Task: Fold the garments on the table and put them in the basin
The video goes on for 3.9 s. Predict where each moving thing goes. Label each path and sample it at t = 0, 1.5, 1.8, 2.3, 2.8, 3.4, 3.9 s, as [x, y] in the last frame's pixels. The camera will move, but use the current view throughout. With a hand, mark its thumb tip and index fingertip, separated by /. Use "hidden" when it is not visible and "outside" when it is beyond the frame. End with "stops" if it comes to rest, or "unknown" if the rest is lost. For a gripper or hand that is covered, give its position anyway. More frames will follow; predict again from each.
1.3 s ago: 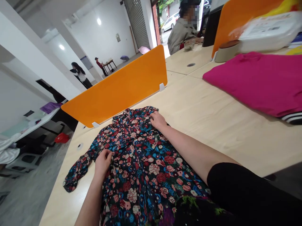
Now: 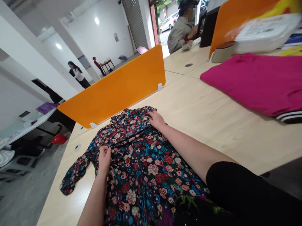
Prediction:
left hand: [110, 147]/[108, 150] [109, 142]/[109, 142] [115, 154]/[113, 151] [117, 141]/[117, 140] [104, 141]/[103, 141] [108, 152]/[110, 150] [101, 153]/[98, 152]
right hand: [150, 118]/[147, 113] [148, 116]/[147, 117] [148, 117]/[147, 118] [148, 117]/[147, 119] [148, 117]/[146, 116] [148, 118]/[147, 119] [144, 123]/[143, 122]

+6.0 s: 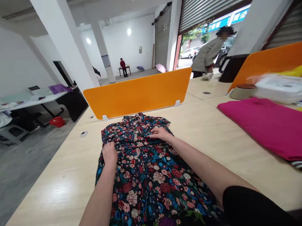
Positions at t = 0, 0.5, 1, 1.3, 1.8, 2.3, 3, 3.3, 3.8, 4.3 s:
dark floral blouse: [142, 163] [141, 163] [141, 160] [140, 160] [139, 159] [141, 161] [141, 157] [141, 155] [144, 156] [145, 160]
left hand: [112, 146]/[114, 144] [106, 147]/[108, 148] [115, 139]/[114, 134] [109, 138]/[109, 135] [105, 137]/[105, 135] [106, 152]/[109, 151] [119, 147]/[120, 141] [119, 146]/[119, 139] [119, 144]/[117, 137] [122, 158]/[123, 148]
right hand: [149, 137]/[151, 135] [158, 137]/[158, 137] [152, 125]/[150, 127] [149, 127]/[149, 128] [149, 124]/[150, 123] [153, 136]/[152, 138] [140, 140]/[140, 132] [148, 131]/[149, 124] [149, 130]/[151, 122] [152, 143]/[152, 132]

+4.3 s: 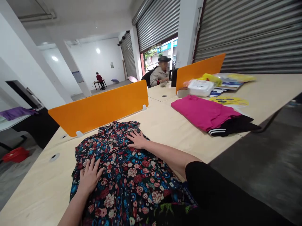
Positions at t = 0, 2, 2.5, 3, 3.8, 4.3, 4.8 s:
dark floral blouse: [123, 164] [122, 176] [125, 188] [116, 153] [119, 162] [123, 179] [123, 180]
left hand: [100, 170]/[101, 160] outside outside [75, 148]/[79, 150] [67, 207]/[67, 214] [83, 179]/[79, 183] [71, 170]/[71, 173]
right hand: [126, 146]/[126, 137] [167, 203]/[157, 193] [188, 222]/[166, 191] [132, 124]/[131, 126] [155, 156]/[154, 160] [145, 151]/[141, 148] [138, 146]/[134, 143]

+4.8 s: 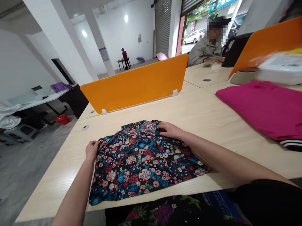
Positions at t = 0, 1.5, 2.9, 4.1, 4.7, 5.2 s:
dark floral blouse: [140, 161] [141, 156] [141, 154] [141, 154] stops
left hand: [97, 141]/[97, 143] [114, 143]/[113, 136] [117, 142]/[115, 135] [117, 144]/[115, 137] [122, 141]/[118, 134] [153, 171]/[153, 155]
right hand: [159, 133]/[156, 130] [169, 120]/[170, 121] [186, 142]/[189, 145] [158, 117]/[156, 119] [149, 131]/[146, 123] [138, 130]/[135, 123]

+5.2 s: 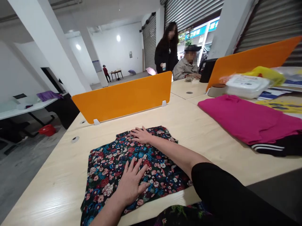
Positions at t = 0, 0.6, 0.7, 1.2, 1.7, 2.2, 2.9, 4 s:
dark floral blouse: [134, 164] [138, 164] [138, 163] [134, 169] [118, 177] [116, 179] [113, 187] [113, 181]
left hand: [148, 185]/[148, 166] [149, 184]/[147, 167] [156, 187]/[153, 170] [189, 175]/[187, 173] [116, 183]/[117, 177] outside/[104, 206] [78, 192]/[75, 197] [86, 216]/[79, 207]
right hand: [132, 140]/[129, 133] [154, 128]/[155, 127] [158, 125]/[161, 128] [153, 141]/[152, 137] [118, 139]/[121, 137] [114, 157]/[112, 150] [109, 162]/[109, 154] [126, 160]/[128, 152]

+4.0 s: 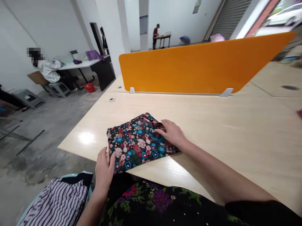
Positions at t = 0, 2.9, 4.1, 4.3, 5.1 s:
magenta garment: [300, 114] outside [186, 131] [162, 133] [168, 142]
left hand: [116, 154]/[111, 146] [151, 131]/[148, 129] [137, 112]/[140, 109] [113, 124]/[109, 118] [108, 120]/[102, 118]
right hand: [154, 132]/[157, 126] [297, 118]/[287, 113] [168, 177]/[164, 167] [170, 164]/[167, 156] [221, 143]/[226, 136]

